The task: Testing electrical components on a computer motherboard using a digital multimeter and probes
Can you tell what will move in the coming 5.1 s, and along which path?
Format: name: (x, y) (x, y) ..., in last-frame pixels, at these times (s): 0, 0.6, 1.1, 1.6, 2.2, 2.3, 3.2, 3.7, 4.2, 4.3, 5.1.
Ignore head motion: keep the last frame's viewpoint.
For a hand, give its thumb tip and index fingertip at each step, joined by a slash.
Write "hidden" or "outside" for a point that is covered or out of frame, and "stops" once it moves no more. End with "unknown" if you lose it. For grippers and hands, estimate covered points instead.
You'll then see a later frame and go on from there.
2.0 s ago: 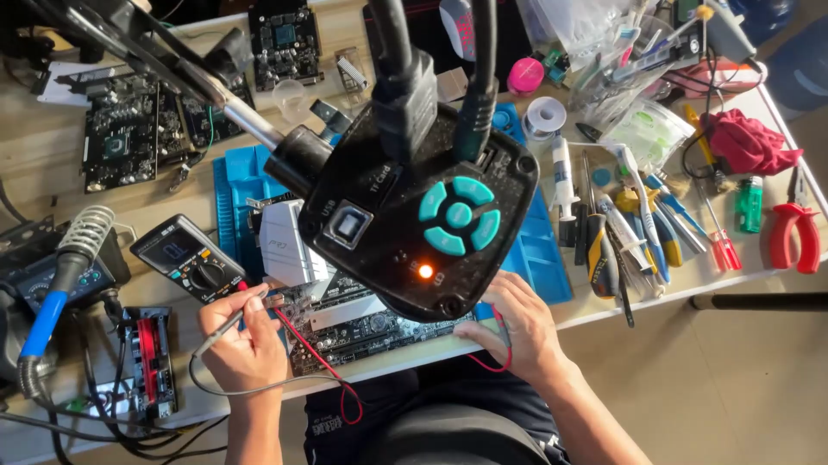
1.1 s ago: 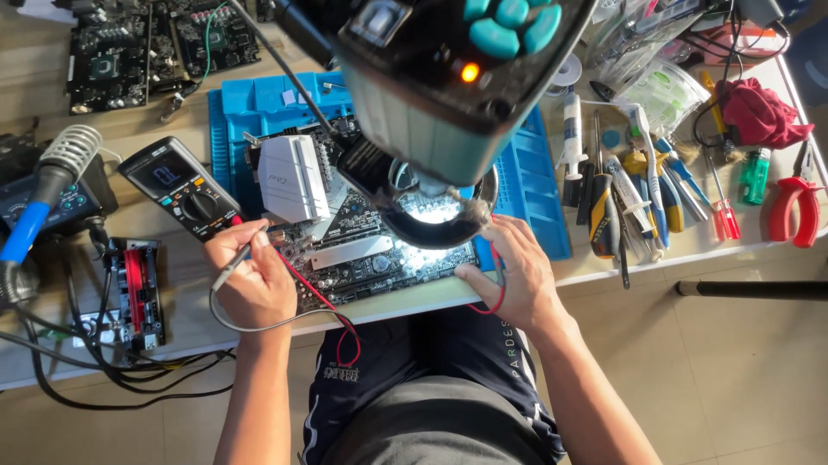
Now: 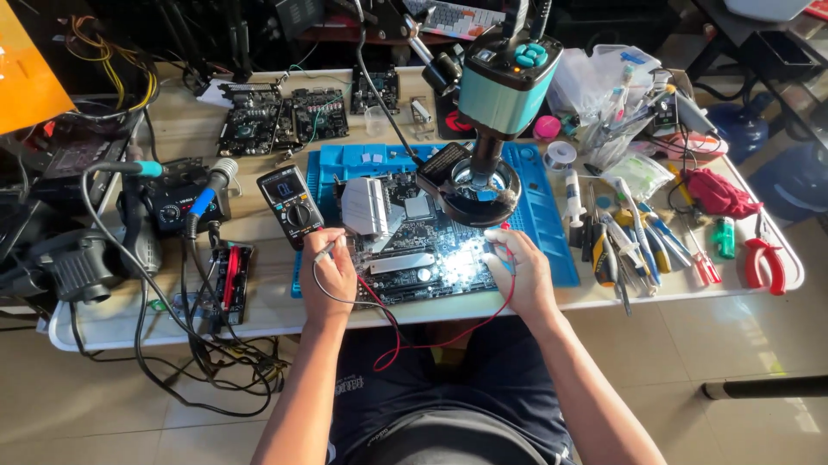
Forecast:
right hand: (488, 256)/(487, 238) (508, 242)/(506, 222) (502, 244)/(495, 232) (502, 242)/(491, 234) (493, 253)/(493, 245) (493, 255)/(492, 246) (490, 254)/(487, 250) (486, 259)/(485, 253) stops

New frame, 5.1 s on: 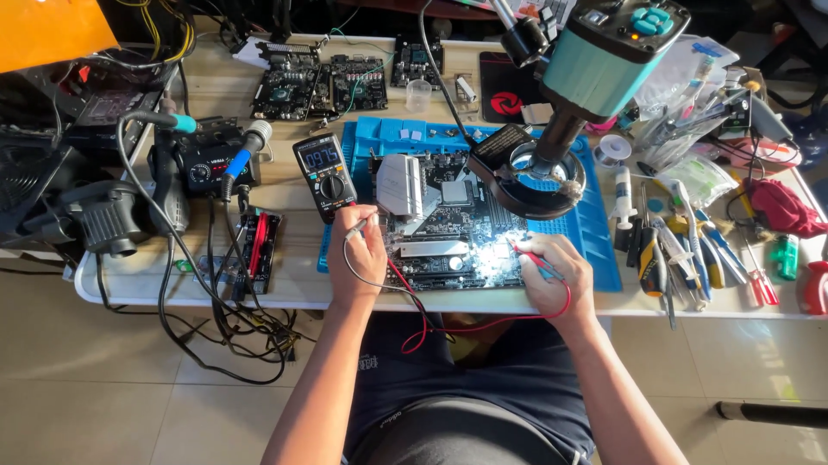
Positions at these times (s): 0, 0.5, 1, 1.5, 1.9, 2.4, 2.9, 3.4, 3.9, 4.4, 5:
red multimeter probe: (537, 261) (536, 260) (537, 260) (539, 262) (539, 262) (538, 259) (542, 261) (525, 269) (526, 268) (526, 268) (519, 266)
right hand: (525, 255)/(521, 251) (522, 254)/(521, 252) (524, 255)/(521, 251) (525, 257)/(522, 251) (524, 258)/(523, 251) (524, 255)/(524, 250) (524, 253)/(525, 248) (508, 266)/(508, 262) stops

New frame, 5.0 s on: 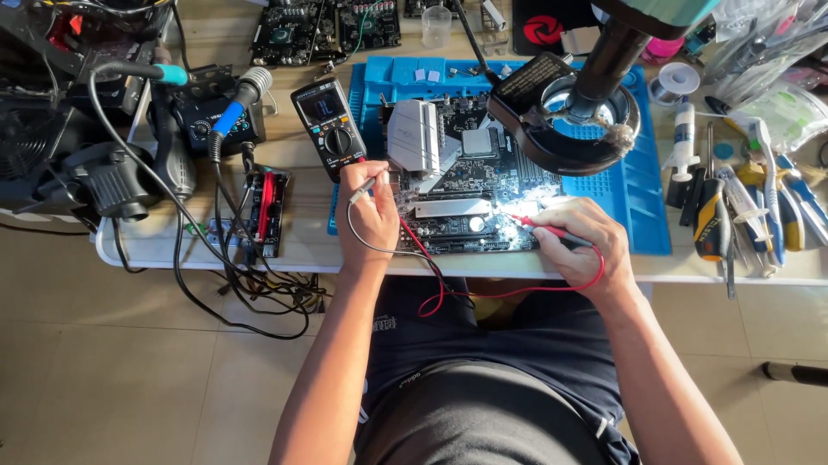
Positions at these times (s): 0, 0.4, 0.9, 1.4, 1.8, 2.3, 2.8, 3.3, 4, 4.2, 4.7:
red multimeter probe: (549, 230) (548, 229) (547, 229) (546, 231) (545, 221) (549, 220) (553, 230) (552, 226) (552, 222) (551, 223) (594, 209)
right hand: (537, 227)/(536, 224) (536, 227)/(536, 223) (535, 228)/(536, 224) (529, 225)/(527, 222) (521, 219)/(523, 222) (525, 220)/(524, 223) (530, 226)/(529, 224) (531, 223)/(530, 223) (528, 220)/(529, 225) (532, 220)/(532, 224) (573, 204)/(583, 192)

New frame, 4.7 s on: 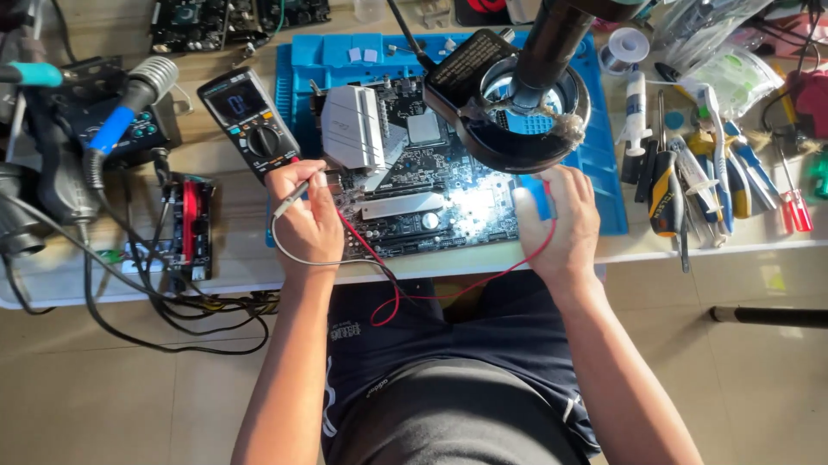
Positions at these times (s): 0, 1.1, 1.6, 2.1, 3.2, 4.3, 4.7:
red multimeter probe: (547, 196) (571, 204) (555, 224) (545, 236) (533, 223) stops
black motherboard with silver heatsinks: (415, 168) (432, 171) (428, 177) (432, 170) stops
left hand: (314, 175)/(315, 176) (328, 177)/(324, 179) stops
right hand: (525, 192)/(535, 179) (532, 199)/(547, 180) (545, 213)/(542, 212) (521, 212)/(516, 202) (511, 215)/(509, 211) stops

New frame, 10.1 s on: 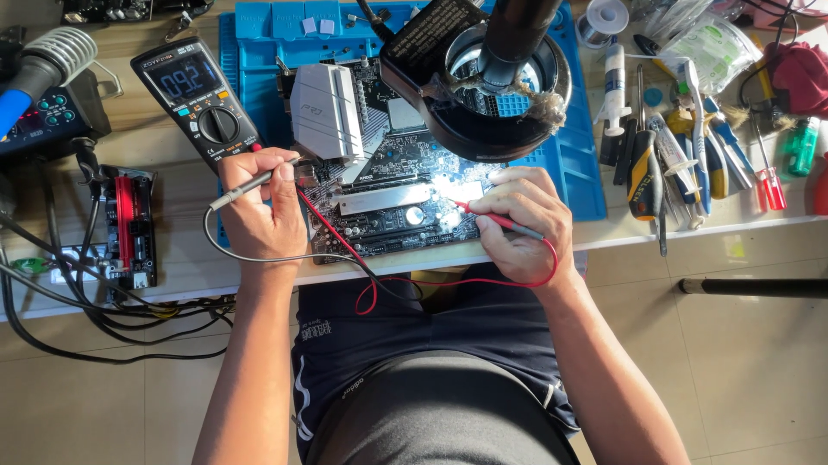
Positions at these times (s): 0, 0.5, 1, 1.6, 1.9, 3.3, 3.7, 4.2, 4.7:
red multimeter probe: (501, 221) (500, 220) (500, 221) (501, 221) (500, 220) (499, 218) (503, 226) (519, 211) (518, 189)
right hand: (479, 215)/(474, 211) (473, 215)/(470, 211) (474, 213)/(472, 210) (473, 210)/(472, 212) (474, 210)/(472, 210) (472, 209)/(473, 207) (475, 217)/(473, 215) (499, 197)/(494, 186) (503, 188)/(510, 165)

